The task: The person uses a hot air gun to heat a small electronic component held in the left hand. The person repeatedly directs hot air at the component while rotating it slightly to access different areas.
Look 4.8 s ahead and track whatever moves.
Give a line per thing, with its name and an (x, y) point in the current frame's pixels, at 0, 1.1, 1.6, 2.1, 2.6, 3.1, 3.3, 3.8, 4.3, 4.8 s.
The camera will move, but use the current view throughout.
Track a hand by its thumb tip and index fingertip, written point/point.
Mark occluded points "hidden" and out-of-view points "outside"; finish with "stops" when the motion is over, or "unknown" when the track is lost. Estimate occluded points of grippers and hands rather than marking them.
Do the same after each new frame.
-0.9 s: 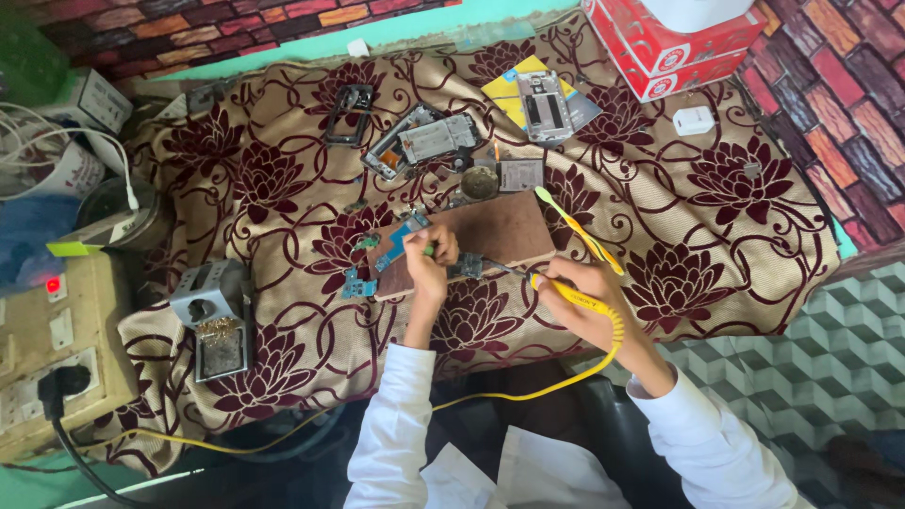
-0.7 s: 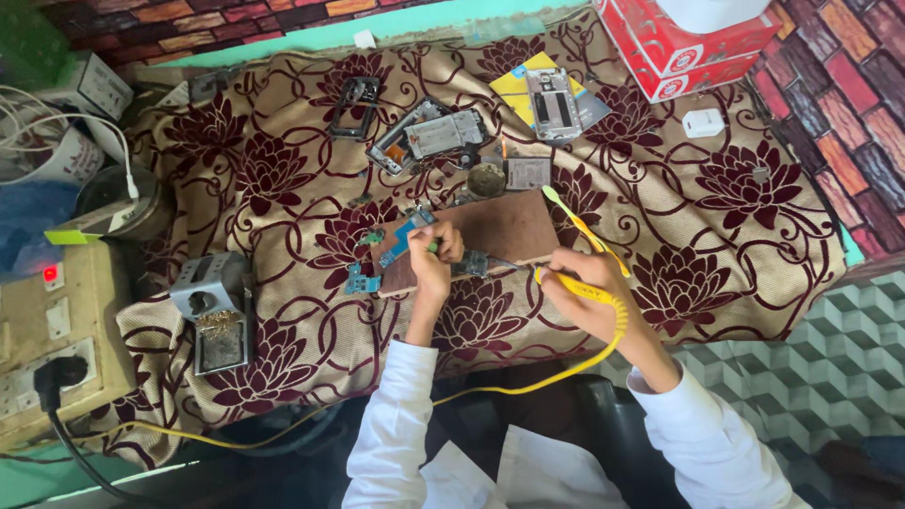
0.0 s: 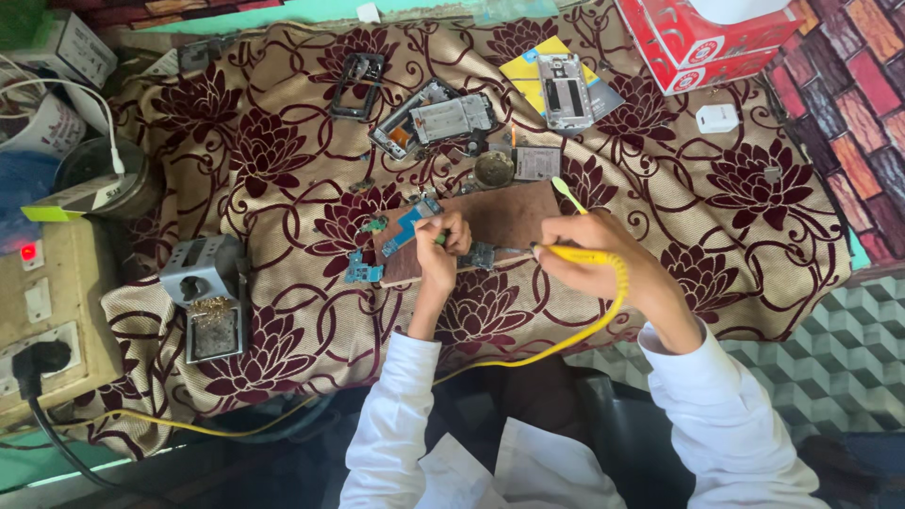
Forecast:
yellow soldering iron: (560, 253) (562, 242) (567, 246) (595, 265) (580, 271) (576, 272) (576, 272) (582, 265) (576, 253) (580, 253)
right hand: (539, 256)/(561, 256) (540, 241)/(560, 244) (546, 245)/(567, 249) (586, 263)/(589, 273) (565, 267)/(573, 273) (562, 271)/(571, 274) (561, 271)/(569, 274) (568, 262)/(573, 275) (559, 251)/(572, 266) (565, 252)/(572, 266)

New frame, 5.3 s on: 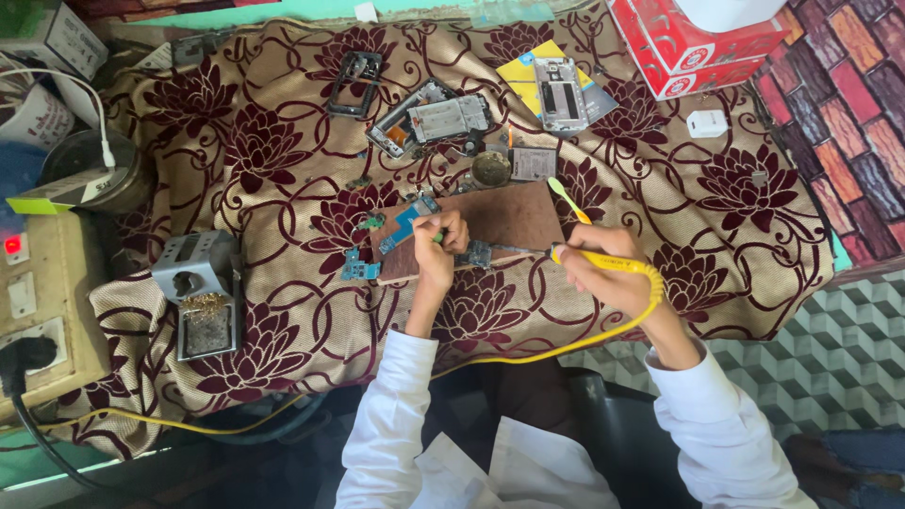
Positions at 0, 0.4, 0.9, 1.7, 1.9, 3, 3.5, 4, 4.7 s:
yellow soldering iron: (578, 257) (586, 264) (582, 276) (571, 266) (574, 262) (578, 260) (576, 263) (584, 267) (572, 268)
right hand: (560, 253)/(571, 269) (569, 260)/(575, 269) (566, 275)/(571, 283) (560, 264)/(564, 275) (562, 256)/(565, 272) (561, 260)/(570, 275) (557, 265)/(567, 276) (568, 266)/(573, 275) (564, 257)/(566, 275)

